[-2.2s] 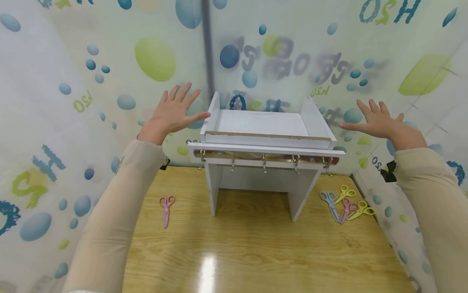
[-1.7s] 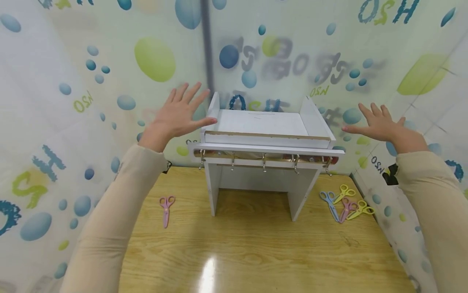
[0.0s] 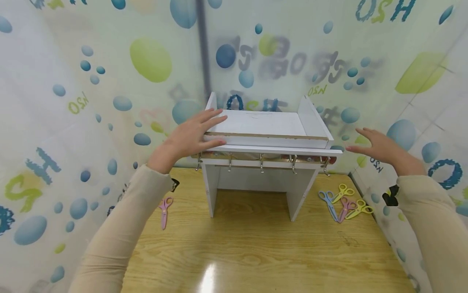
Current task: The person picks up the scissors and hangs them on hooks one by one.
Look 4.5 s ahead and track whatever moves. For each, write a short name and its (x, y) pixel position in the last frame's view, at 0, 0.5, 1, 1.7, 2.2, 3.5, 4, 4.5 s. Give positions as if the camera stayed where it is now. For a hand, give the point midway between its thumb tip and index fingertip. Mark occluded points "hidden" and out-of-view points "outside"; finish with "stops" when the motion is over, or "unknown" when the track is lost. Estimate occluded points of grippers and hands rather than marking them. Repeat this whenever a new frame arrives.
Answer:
pink scissors: (345, 208) (345, 208) (345, 208) (345, 208) (345, 207) (351, 206) (356, 190) (362, 170)
right hand: (348, 138) (354, 157) (361, 179) (352, 208) (346, 218) (344, 220) unknown

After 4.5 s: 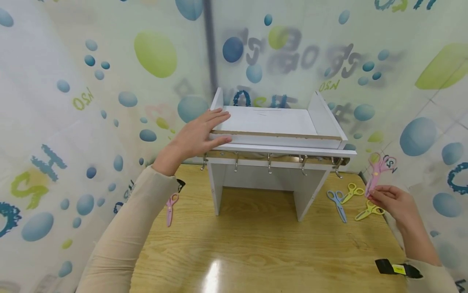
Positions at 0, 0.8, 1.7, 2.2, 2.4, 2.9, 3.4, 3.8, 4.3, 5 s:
pink scissors: (377, 172) (373, 173) (333, 188) (328, 187) (329, 187) stops
right hand: (367, 191) (365, 200) (335, 213) (331, 209) (332, 208) (337, 198) (337, 196) (339, 204) (340, 215) (340, 216)

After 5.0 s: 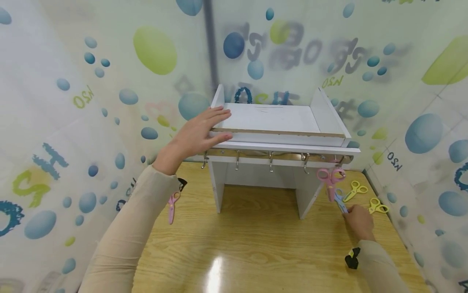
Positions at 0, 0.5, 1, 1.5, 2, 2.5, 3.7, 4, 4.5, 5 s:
blue scissors: (339, 201) (342, 202) (358, 187) (371, 167) (381, 159) (360, 164) (304, 182) stops
right hand: (343, 214) (344, 215) (354, 202) (369, 186) (376, 183) (357, 190) (312, 202) (312, 202) (312, 202) (312, 206)

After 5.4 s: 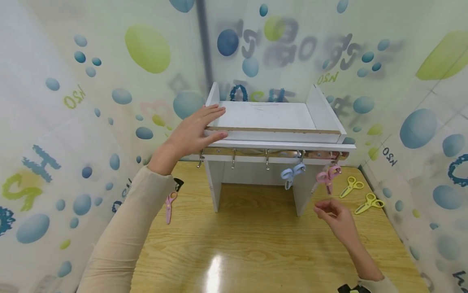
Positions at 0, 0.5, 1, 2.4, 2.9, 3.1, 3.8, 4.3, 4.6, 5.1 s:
yellow scissors: (369, 203) (369, 203) (369, 203) (368, 204) (375, 192) (378, 186) (393, 164) (361, 171) (325, 177) (278, 185)
right hand: (312, 208) (328, 207) (358, 201) (362, 216) unknown

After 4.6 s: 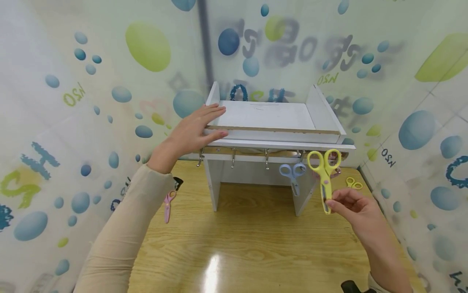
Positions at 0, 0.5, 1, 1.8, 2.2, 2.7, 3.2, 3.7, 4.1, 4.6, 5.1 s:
yellow scissors: (325, 177) (278, 184) (268, 187) (263, 175) stops
yellow scissors: (352, 184) (352, 184) (352, 184) (352, 184) (352, 184) (352, 184) (351, 184) (347, 182) (342, 180) (350, 164) (367, 135)
right hand: (325, 201) (285, 207) (277, 207) (300, 213) (324, 206) (343, 194) (341, 194) (344, 198) (339, 195) (347, 176) (365, 158)

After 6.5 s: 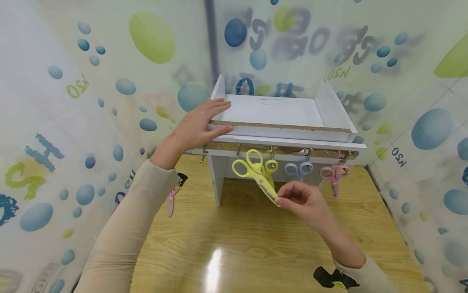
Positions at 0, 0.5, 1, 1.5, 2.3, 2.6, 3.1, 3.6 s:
yellow scissors: (257, 175) (242, 179) (236, 171) stops
left hand: (228, 116) (227, 116) (228, 117) (228, 116) (178, 117) (164, 154) (163, 197) (168, 207)
right hand: (274, 200) (259, 201) (270, 192) (322, 158) (345, 136) stops

